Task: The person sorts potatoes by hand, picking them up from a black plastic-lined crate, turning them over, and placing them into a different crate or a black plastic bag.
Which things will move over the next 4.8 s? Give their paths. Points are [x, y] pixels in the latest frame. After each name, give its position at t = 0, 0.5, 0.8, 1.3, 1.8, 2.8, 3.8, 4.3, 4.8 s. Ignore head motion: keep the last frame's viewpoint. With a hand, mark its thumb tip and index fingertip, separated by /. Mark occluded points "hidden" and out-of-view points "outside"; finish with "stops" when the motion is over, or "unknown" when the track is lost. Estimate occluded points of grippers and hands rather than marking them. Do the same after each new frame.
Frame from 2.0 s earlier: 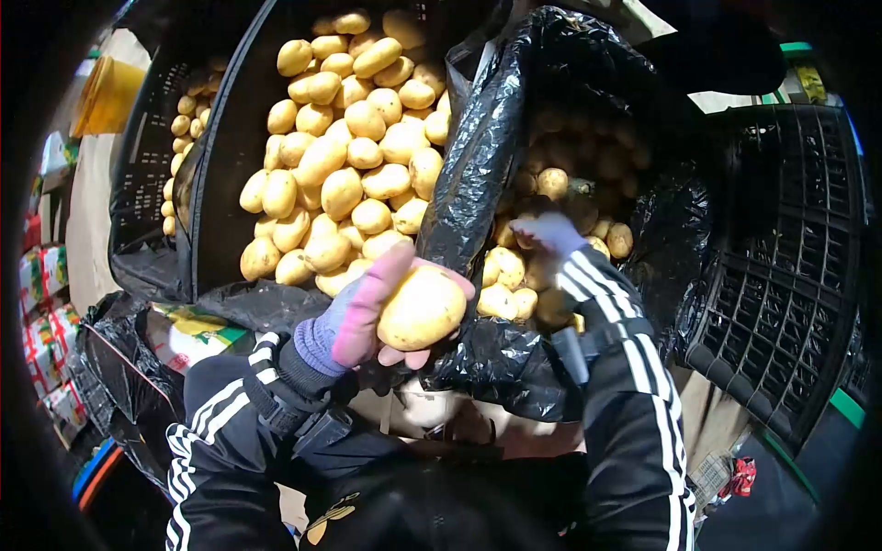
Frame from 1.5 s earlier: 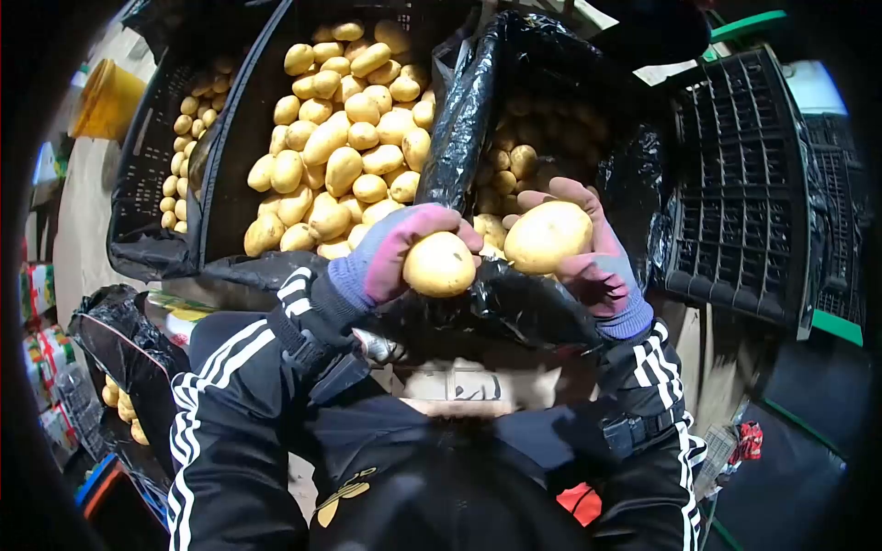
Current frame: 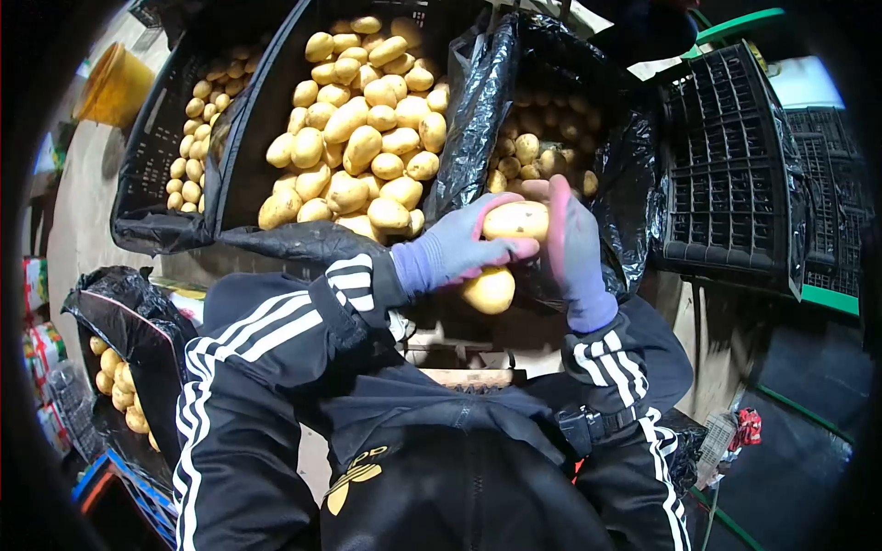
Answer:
yellow potato: [489, 289] [298, 134] [247, 137] [186, 140] [60, 310] hidden hidden hidden hidden
yellow potato: [517, 225] [291, 91] [224, 102] [155, 162] hidden hidden hidden hidden hidden
yellow potato: hidden hidden hidden hidden hidden hidden [616, 248] [555, 202] [445, 127]
left hand: [520, 246]/[521, 217] [262, 100]/[321, 94] [195, 122]/[256, 98] [138, 170]/[165, 134] [64, 324]/[63, 302] [472, 137]/[467, 124] [565, 176]/[562, 142] [570, 246]/[546, 171] [430, 120]/[436, 117]
right hand: [551, 185]/[533, 184] [557, 183]/[524, 183] [546, 191]/[514, 192] [556, 201]/[523, 199] [551, 205]/[520, 199] [550, 169]/[557, 167] [657, 233]/[625, 206] [610, 193]/[578, 175] [481, 219]/[479, 195]

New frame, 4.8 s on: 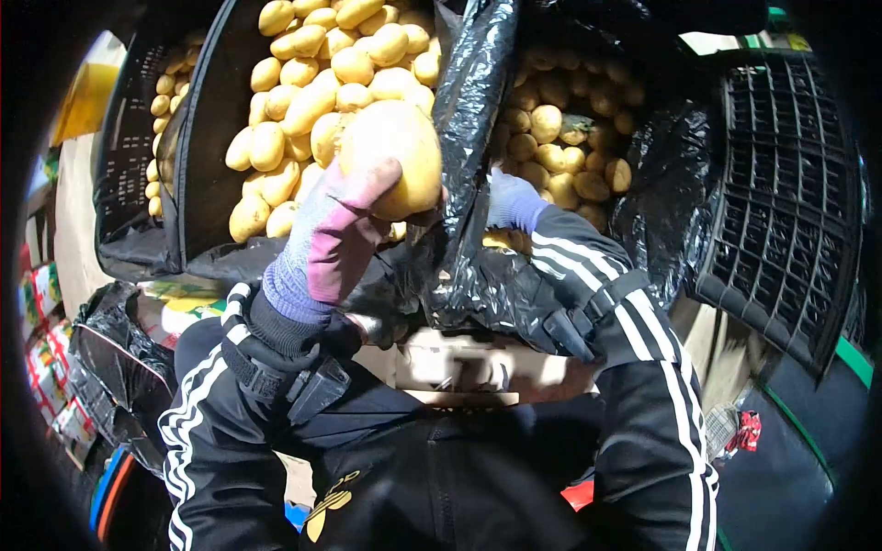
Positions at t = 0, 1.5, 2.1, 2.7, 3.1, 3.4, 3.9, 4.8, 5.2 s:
yellow potato: hidden [479, 407] [430, 227] [399, 220] [403, 272] [450, 306] [449, 381] hidden hidden
yellow potato: hidden hidden hidden hidden [543, 237] [571, 277] [515, 312] [522, 363] [525, 335]
left hand: [355, 165]/[386, 131] [150, 451]/[184, 385] [369, 166]/[470, 180] [349, 155]/[438, 180] [422, 204]/[451, 240] [495, 330]/[512, 230] [518, 391]/[496, 288] [501, 401]/[524, 308] [479, 366]/[520, 286]
right hand: [482, 219]/[482, 185] [565, 422]/[479, 358] [540, 248]/[530, 218] [492, 247]/[481, 218] [549, 218]/[526, 203] [605, 228]/[522, 232] [565, 289]/[528, 268] [601, 331]/[518, 301] [599, 316]/[548, 247]

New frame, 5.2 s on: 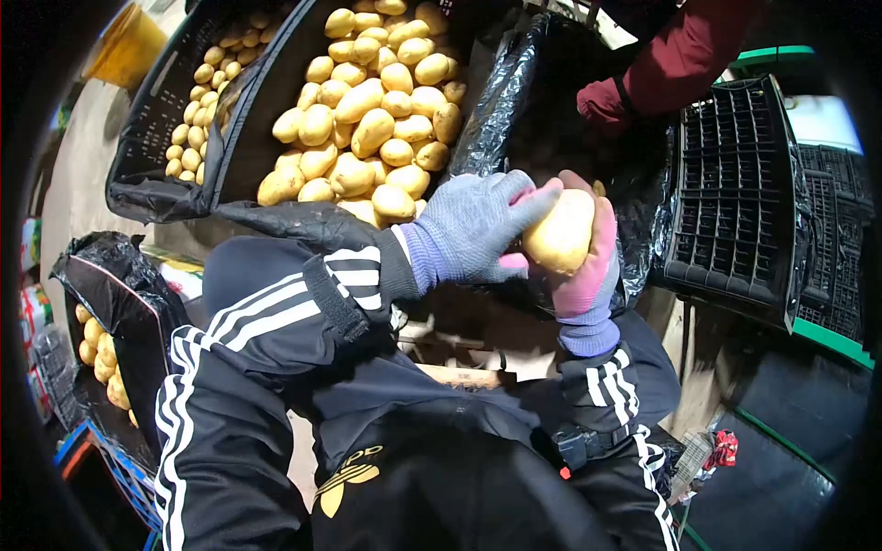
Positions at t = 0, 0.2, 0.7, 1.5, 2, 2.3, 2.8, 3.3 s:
yellow potato: [558, 230] [535, 219] [298, 106] hidden hidden hidden hidden hidden
yellow potato: hidden hidden hidden hidden hidden [580, 195] [587, 225] [599, 227]
left hand: [520, 267]/[559, 184] [525, 271]/[524, 167] [263, 87]/[292, 93] [464, 82]/[467, 83] [477, 86]/[481, 89] [540, 174]/[528, 123] [579, 182]/[553, 193] [583, 254]/[597, 174]
right hand: [606, 205]/[567, 178] [572, 198]/[562, 164] [574, 185]/[546, 159] [535, 225]/[537, 219] [551, 226]/[557, 216] [587, 211]/[581, 185] [633, 217]/[586, 201] [643, 229]/[591, 203]

